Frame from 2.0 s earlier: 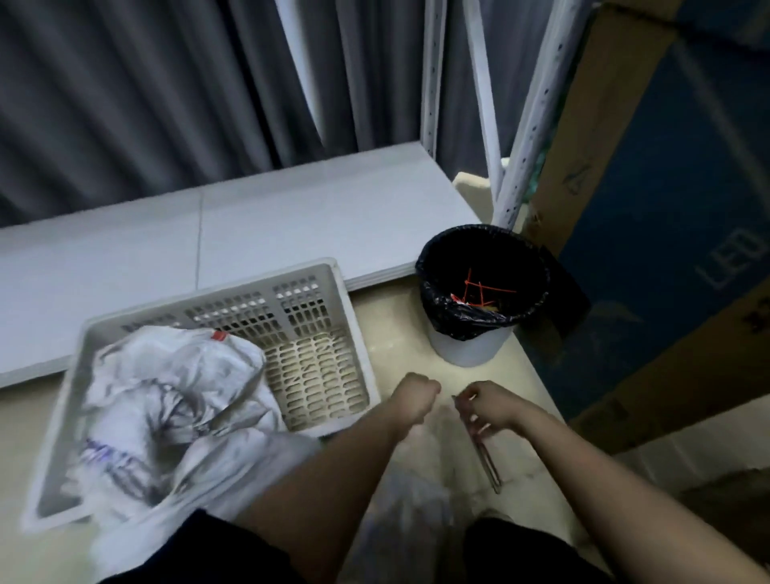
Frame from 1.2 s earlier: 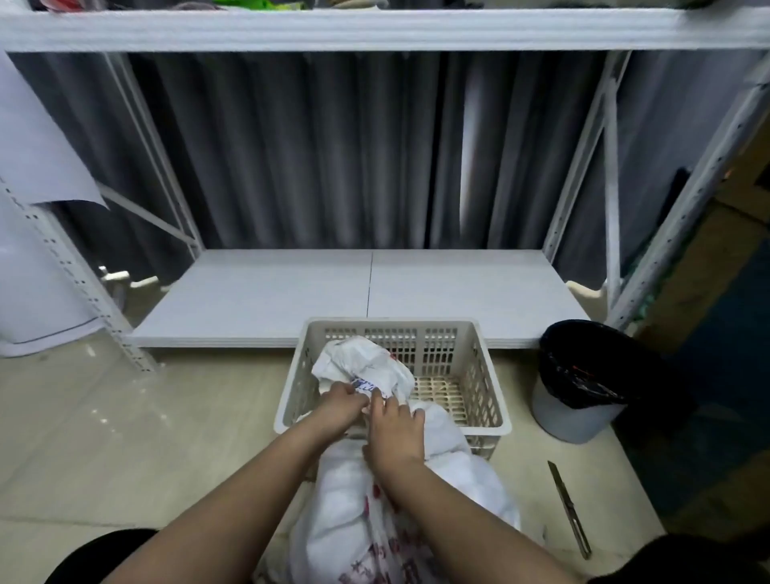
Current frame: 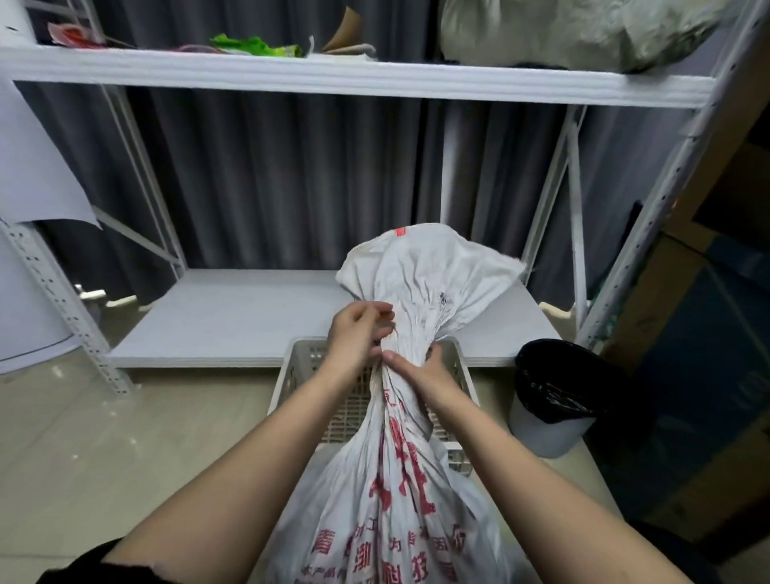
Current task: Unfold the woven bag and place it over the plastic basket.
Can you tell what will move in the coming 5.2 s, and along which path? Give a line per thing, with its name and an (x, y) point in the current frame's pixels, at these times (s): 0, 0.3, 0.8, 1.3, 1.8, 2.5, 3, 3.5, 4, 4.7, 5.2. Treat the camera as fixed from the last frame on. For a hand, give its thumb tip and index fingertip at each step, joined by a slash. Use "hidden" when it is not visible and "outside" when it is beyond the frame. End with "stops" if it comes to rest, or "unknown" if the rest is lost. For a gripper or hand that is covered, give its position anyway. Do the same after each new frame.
white woven bag with red print: (399, 434) (386, 438) (380, 436) (385, 467) (381, 458) (382, 490) (394, 499) (393, 512) (414, 512) (417, 499) (399, 501)
left hand: (370, 308)/(387, 302) (380, 373)/(385, 373) (380, 384)/(355, 359) (324, 360)/(320, 364) (250, 386)/(249, 404) (296, 407)/(298, 398) (292, 382)/(265, 375) (296, 465)/(298, 473) (344, 452)/(347, 441) (320, 357)/(321, 354) (356, 338)/(330, 338)
right hand: (382, 349)/(411, 338) (421, 338)/(399, 347) (393, 345)/(389, 356) (412, 369)/(412, 384) (503, 375)/(496, 381) (442, 394)/(446, 409) (474, 369)/(478, 401) (475, 467)/(485, 486) (484, 395)/(472, 396) (450, 383)/(457, 365) (428, 359)/(430, 361)

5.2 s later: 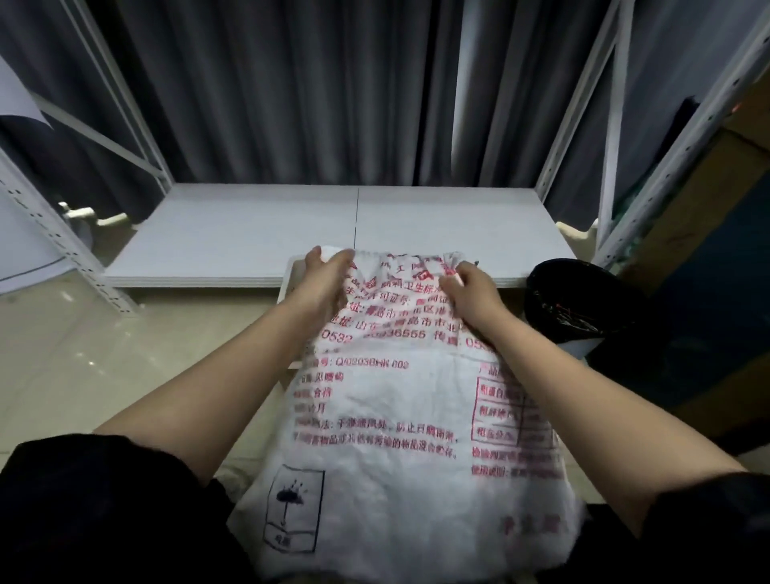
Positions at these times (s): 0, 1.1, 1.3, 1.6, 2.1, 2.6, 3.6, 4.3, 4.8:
white woven bag with red print: (403, 415) (412, 369) (410, 352) (414, 352) (410, 353) (401, 359) (410, 284) (377, 265) (398, 176)
left hand: (356, 252)/(328, 254) (415, 383)/(419, 321) (410, 338)/(420, 289) (409, 317)/(419, 276) (402, 368)/(405, 312) (327, 371)/(328, 365) (297, 134)/(291, 154) (351, 279)/(337, 182) (286, 10)/(280, 15)
right hand: (437, 277)/(439, 279) (422, 313)/(425, 318) (423, 442)/(426, 393) (421, 387)/(436, 376) (420, 392)/(432, 388) (420, 374)/(432, 373) (570, 154)/(589, 160) (431, 177)/(442, 172) (465, 80)/(503, 29)

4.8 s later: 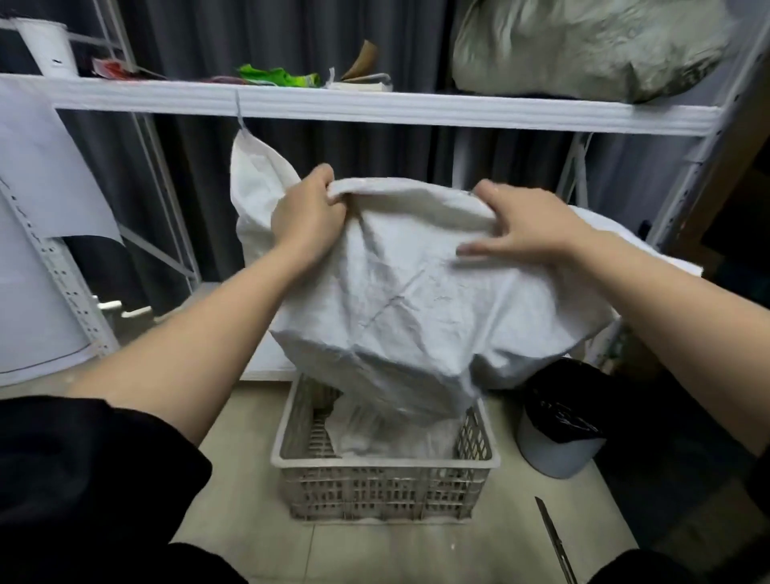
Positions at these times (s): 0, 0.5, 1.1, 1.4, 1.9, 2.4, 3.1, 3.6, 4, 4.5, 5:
white woven bag with red print: (409, 301) (403, 304) (390, 312) (393, 317) (395, 340) (392, 341) (385, 285) (378, 330) (377, 352) (386, 351) (389, 280)
left hand: (334, 195)/(330, 200) (335, 218)/(331, 218) (353, 209)/(345, 216) (332, 265)/(314, 249) (311, 267)/(331, 269) (349, 267)/(333, 263) (332, 160)/(342, 139) (326, 219)/(341, 199) (328, 242)/(348, 231) (347, 325)/(339, 249) (319, 164)/(318, 153)
right hand: (456, 243)/(480, 208) (474, 198)/(471, 202) (478, 198)/(473, 202) (501, 194)/(501, 204) (494, 265)/(478, 270) (445, 277)/(469, 275) (468, 143)/(446, 127) (439, 285)/(424, 248) (414, 312)/(437, 253) (435, 273)/(438, 262) (488, 145)/(489, 127)

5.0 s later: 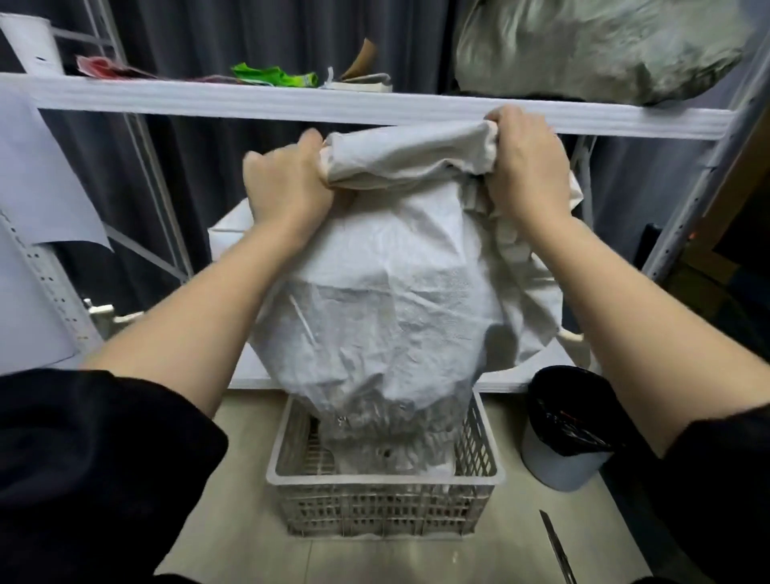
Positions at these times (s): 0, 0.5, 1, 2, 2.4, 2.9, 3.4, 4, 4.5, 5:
white woven bag with red print: (391, 295) (401, 348) (395, 346) (393, 373) (399, 380) (395, 367) (392, 301) (396, 309) (388, 341) (381, 359)
left hand: (317, 171)/(315, 159) (320, 257)/(329, 245) (327, 236)/(333, 229) (372, 322)/(365, 257) (346, 361)/(349, 326) (327, 282)/(331, 262) (300, 183)/(305, 173) (295, 185)/(306, 168) (297, 230)/(312, 217) (332, 287)/(342, 261)
right hand: (499, 151)/(499, 131) (463, 244)/(462, 239) (456, 252)/(452, 258) (433, 308)/(434, 303) (440, 336)/(434, 304) (467, 290)/(459, 273) (473, 197)/(497, 177) (499, 203)/(493, 170) (448, 249)/(449, 267) (415, 304)/(424, 275)

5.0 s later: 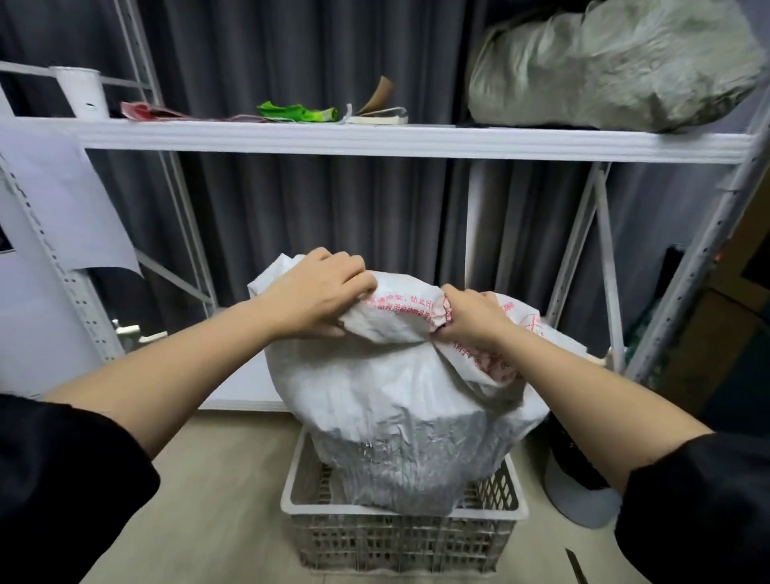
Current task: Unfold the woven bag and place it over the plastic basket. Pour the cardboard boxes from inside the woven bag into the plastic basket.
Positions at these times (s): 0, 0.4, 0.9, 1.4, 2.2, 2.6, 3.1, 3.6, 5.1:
white woven bag with red print: (397, 385) (407, 396) (409, 393) (411, 322) (404, 375) (406, 385) (409, 406) (411, 405) (409, 350)
left hand: (349, 314)/(359, 288) (367, 353)/(371, 270) (355, 307)/(353, 296) (334, 202)/(336, 176) (307, 308)/(325, 294) (340, 308)/(343, 313) (349, 383)/(368, 294) (347, 339)/(354, 313) (326, 262)/(325, 232)
right hand: (432, 330)/(440, 301) (447, 315)/(441, 306) (464, 352)/(474, 323) (514, 222)/(513, 193) (460, 339)/(472, 299) (468, 352)/(464, 261) (463, 365)/(474, 344) (480, 396)/(467, 334) (495, 275)/(491, 249)

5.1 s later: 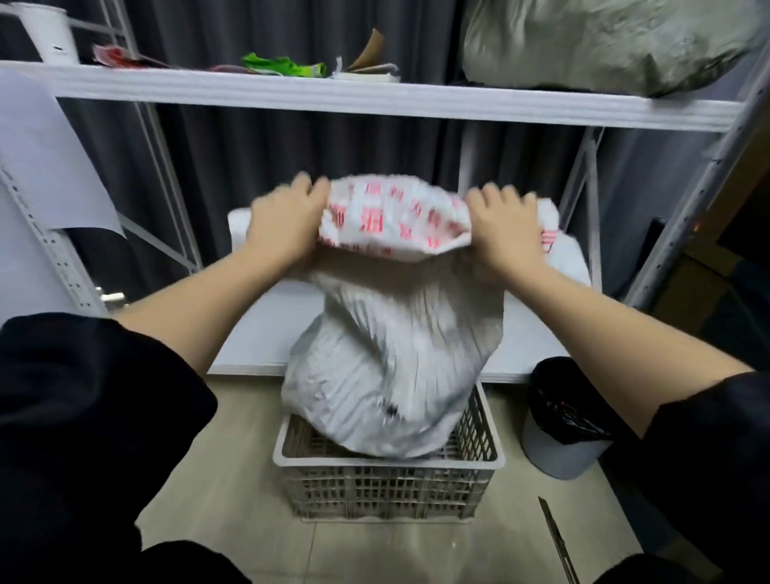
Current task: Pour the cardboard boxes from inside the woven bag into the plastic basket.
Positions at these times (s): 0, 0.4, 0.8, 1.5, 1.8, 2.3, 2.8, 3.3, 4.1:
white woven bag with red print: (397, 307) (392, 307) (406, 322) (409, 276) (439, 243) (455, 271) (424, 264) (386, 232) (261, 194)
flat printed cardboard box: hidden hidden hidden (364, 439) (377, 427) (429, 451) stops
brown cardboard box with white label: hidden hidden (284, 410) (304, 418) (339, 490) stops
small taped cardboard box: hidden hidden hidden hidden hidden hidden (474, 404) (458, 411) (458, 411)
left hand: (316, 219)/(315, 188) (311, 215)/(310, 188) (363, 270)/(349, 205) (374, 159)/(353, 139) (379, 123)/(371, 82) (386, 170)/(377, 134) (358, 165)/(352, 128) (310, 108)/(291, 74) (106, 26)/outside
right hand: (483, 235)/(479, 209) (486, 224)/(482, 203) (494, 228)/(490, 222) (480, 184)/(489, 146) (528, 128)/(527, 88) (538, 164)/(533, 141) (501, 172)/(498, 142) (458, 177)/(474, 83) (330, 115)/(319, 1)

